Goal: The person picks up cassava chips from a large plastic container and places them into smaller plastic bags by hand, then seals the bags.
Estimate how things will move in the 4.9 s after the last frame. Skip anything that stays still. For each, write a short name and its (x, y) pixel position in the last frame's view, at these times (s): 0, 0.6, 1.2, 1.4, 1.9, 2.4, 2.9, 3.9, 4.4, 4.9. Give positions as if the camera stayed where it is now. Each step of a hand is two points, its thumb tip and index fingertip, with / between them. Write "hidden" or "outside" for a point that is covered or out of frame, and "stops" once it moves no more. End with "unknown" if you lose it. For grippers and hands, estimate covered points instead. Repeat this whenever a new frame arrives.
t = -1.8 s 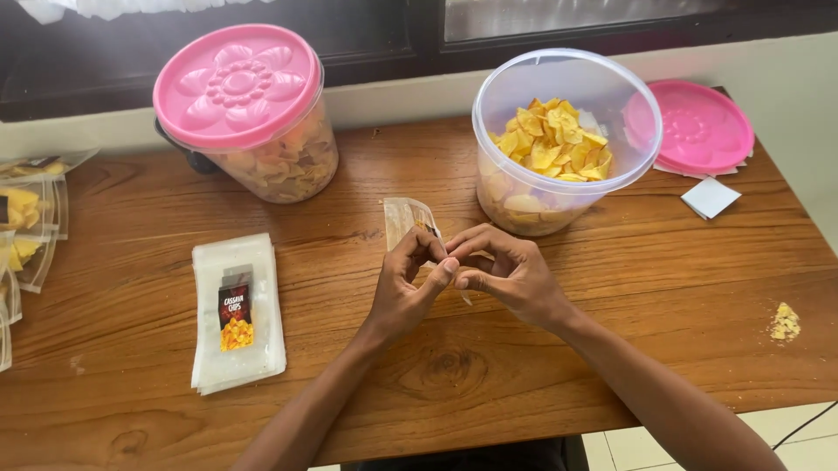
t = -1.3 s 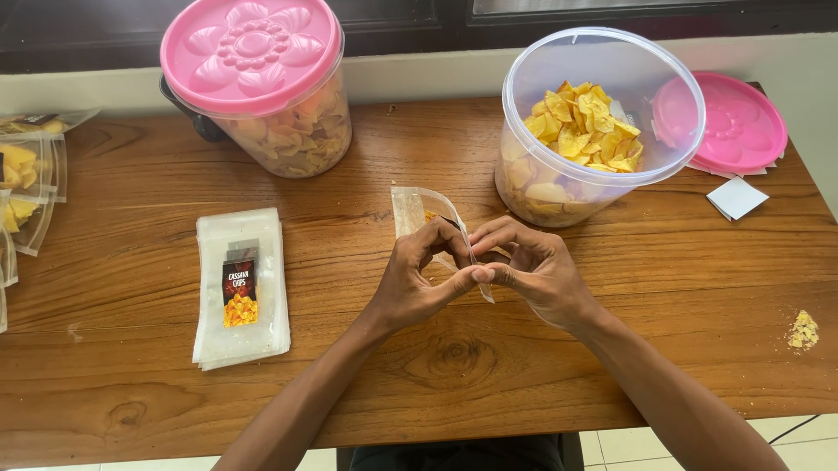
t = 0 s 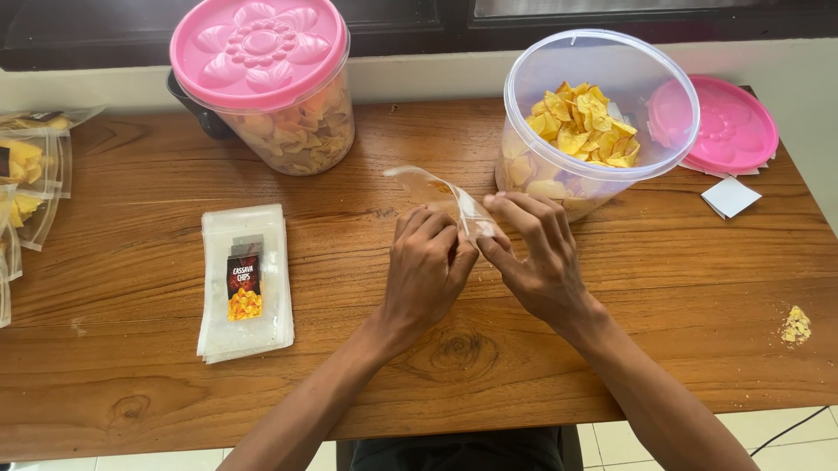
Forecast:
clear zip bag with cassava chips label: (456, 212) (473, 209) (457, 228) (481, 217) (479, 245) (469, 231) stops
yellow cassava chip: hidden hidden hidden hidden hidden hidden hidden (568, 117) (568, 110) (577, 98)
left hand: (468, 234)/(463, 256) (489, 267)/(461, 270) (347, 189)/(367, 159) (350, 190)/(386, 192) (436, 243)/(462, 194) (465, 251)/(447, 192) (488, 271)/(444, 191) (488, 267)/(449, 191) stops
right hand: (498, 226)/(487, 233) (472, 244)/(489, 199) (473, 270)/(480, 216) (495, 248)/(496, 200) (505, 258)/(494, 239) (565, 210)/(537, 218) (572, 118)/(602, 112) (566, 123)/(578, 107) (567, 121)/(572, 106) (578, 104)/(574, 94)

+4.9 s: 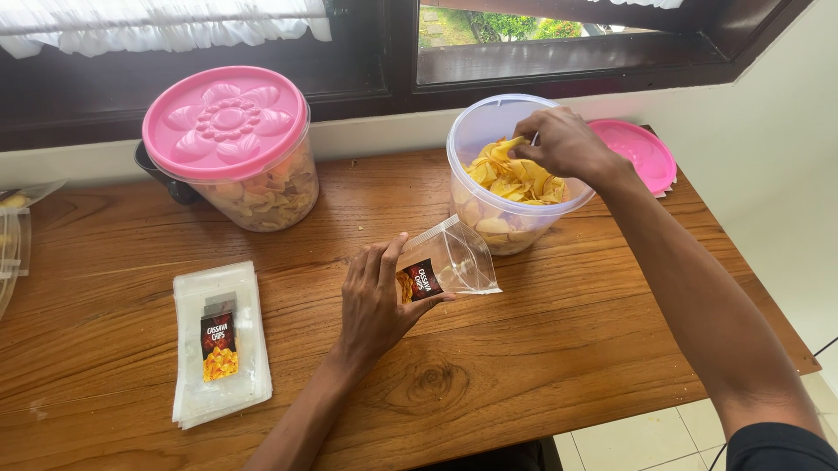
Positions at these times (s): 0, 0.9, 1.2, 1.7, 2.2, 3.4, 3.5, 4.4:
clear zip bag with cassava chips label: (436, 268) (424, 260) (416, 253) (424, 258) (425, 254) (419, 255) (418, 256) (420, 273)
yellow cassava chip: (511, 148) (441, 251) hidden hidden hidden hidden hidden hidden
round brown-edged cassava chip: hidden hidden hidden (495, 159) (503, 126) (468, 194) (460, 201) hidden
left hand: (447, 296)/(407, 233) (445, 283)/(389, 235) (446, 279)/(386, 234) (449, 287)/(397, 237) (448, 282)/(387, 227) (448, 282)/(384, 229) (448, 281)/(382, 229) (444, 295)/(398, 244)
right hand: (512, 153)/(508, 145) (467, 250)/(465, 221) (507, 157)/(499, 153) (495, 172)/(501, 163) (503, 140)/(506, 128) (473, 211)/(478, 189) (464, 220)/(471, 180) (435, 317)/(453, 305)

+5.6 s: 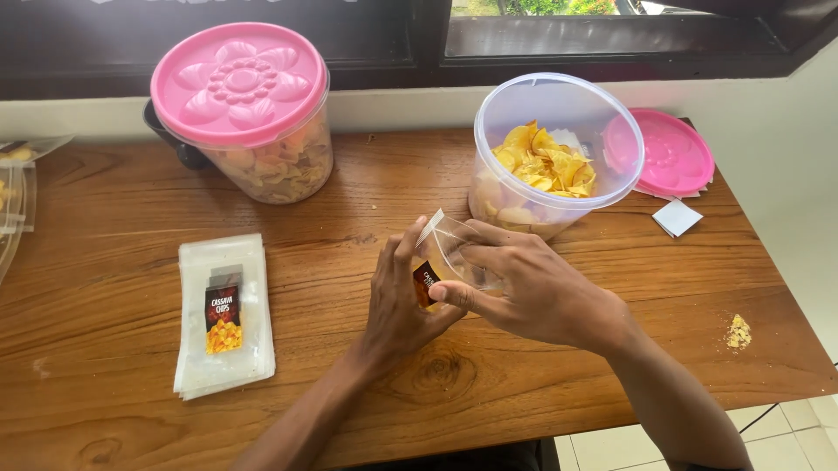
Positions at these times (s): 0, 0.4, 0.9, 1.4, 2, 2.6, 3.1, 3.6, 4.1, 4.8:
clear zip bag with cassava chips label: (443, 262) (438, 256) (454, 279) (452, 271) (443, 262) (429, 252) (426, 251) (420, 250) (410, 241) (408, 241)
large long cassava chip: hidden hidden hidden hidden (507, 156) (526, 133) (490, 190) (449, 217) (432, 212) (424, 232)
left hand: (469, 291)/(419, 222) (465, 283)/(410, 223) (483, 309)/(451, 238) (468, 298)/(444, 243) (468, 302)/(434, 227) (457, 278)/(410, 223) (455, 268)/(401, 221) (457, 267)/(397, 222) (445, 259)/(385, 215) (446, 259)/(380, 214)
right hand: (434, 294)/(454, 281) (459, 307)/(461, 248) (480, 363)/(446, 279) (509, 330)/(467, 269) (511, 175)/(517, 150) (538, 132)/(546, 127) (512, 202)/(520, 174) (462, 212)/(471, 194) (449, 210)/(469, 206) (452, 217)/(440, 218)

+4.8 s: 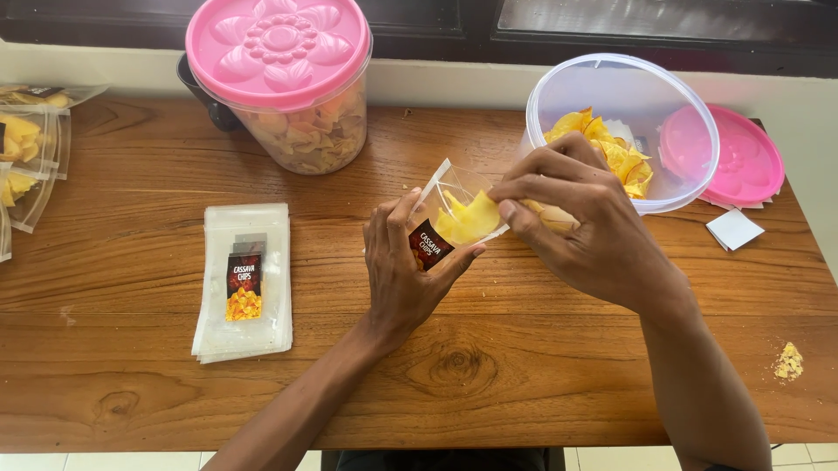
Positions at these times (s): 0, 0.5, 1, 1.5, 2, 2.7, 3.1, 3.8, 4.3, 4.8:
clear zip bag with cassava chips label: (444, 225) (445, 234) (456, 235) (439, 237) (477, 243) (475, 260) (485, 263) (482, 279) (479, 261) (478, 270)
large long cassava chip: (467, 218) (466, 232) (469, 229) (448, 235) (485, 230) (478, 261) (486, 261) (476, 282) (477, 266) (474, 276)
left hand: (483, 248)/(417, 193) (485, 252)/(420, 198) (484, 254)/(423, 201) (482, 247)/(419, 199) (497, 284)/(455, 202) (491, 281)/(477, 228) (500, 285)/(491, 236) (505, 297)/(492, 251) (495, 279)/(485, 245) (496, 285)/(485, 256)
right hand: (501, 205)/(486, 205) (501, 240)/(516, 266) (506, 206)/(509, 213) (479, 219)/(488, 225) (501, 210)/(503, 204) (494, 246)/(509, 249) (502, 259)/(514, 255) (484, 272)/(497, 266) (499, 282)/(473, 258) (487, 295)/(466, 268)

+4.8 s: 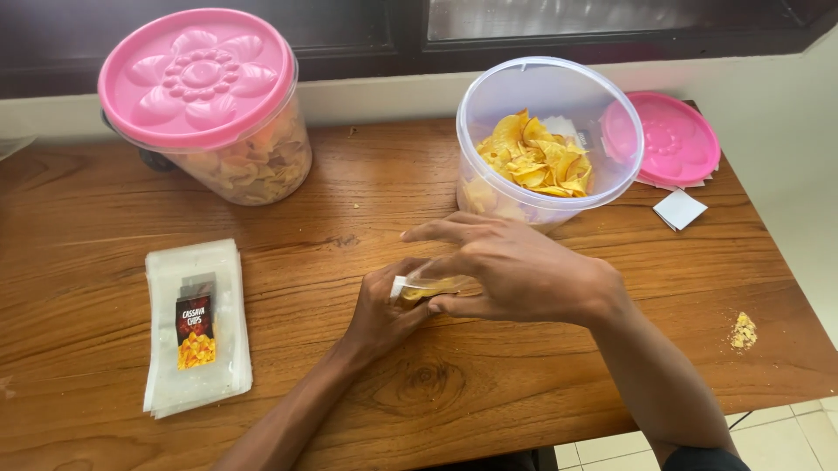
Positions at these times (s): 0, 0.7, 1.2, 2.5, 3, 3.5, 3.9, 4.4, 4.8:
small yellow cassava chip: hidden (532, 128) (550, 124) hidden hidden hidden hidden hidden hidden
pale yellow cassava chip: hidden hidden hidden hidden hidden (538, 167) (530, 128) (426, 279) (427, 274)
left hand: (448, 297)/(434, 269) (454, 310)/(460, 282) (378, 275)/(426, 251) (388, 286)/(449, 261) (407, 293)/(466, 287) (403, 288)/(463, 282) (397, 283)/(459, 277) (381, 283)/(451, 287) (375, 266)/(434, 251)
right hand: (430, 312)/(410, 287) (530, 145)/(516, 119) (554, 112)/(546, 118) (456, 297)/(405, 290) (542, 168)/(547, 161) (556, 159)/(558, 181) (542, 119)/(534, 123) (426, 266)/(417, 262) (524, 140)/(520, 140)

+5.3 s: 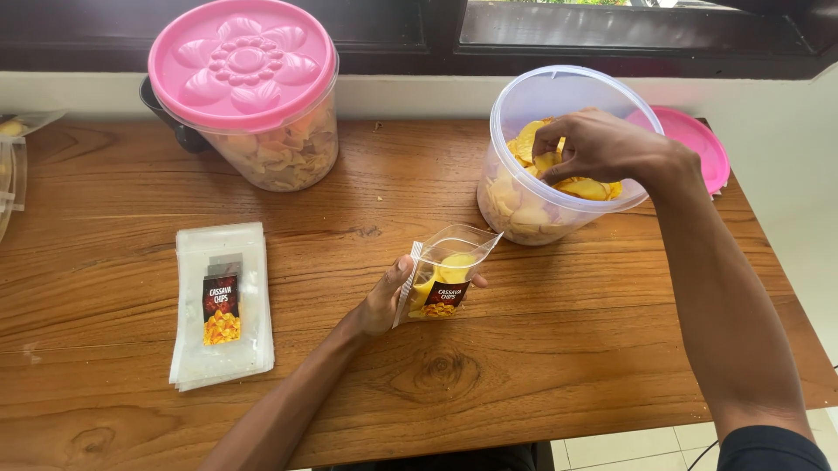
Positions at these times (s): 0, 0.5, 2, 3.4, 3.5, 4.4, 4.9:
long yellow cassava chip: (545, 162) (556, 170) (469, 239) (451, 258) (450, 258) (440, 260) (433, 270)
left hand: (408, 254)/(473, 257) (409, 262)/(474, 256) (400, 254)/(472, 243) (411, 269)/(475, 285) (412, 267)/(476, 277) (403, 264)/(476, 260) (402, 258)/(475, 270)
right hand: (541, 187)/(547, 168) (560, 166)/(552, 170) (481, 235)/(477, 224) (475, 245)/(469, 241) (474, 242)/(466, 240) (469, 250)/(464, 250) (456, 252)/(452, 258)

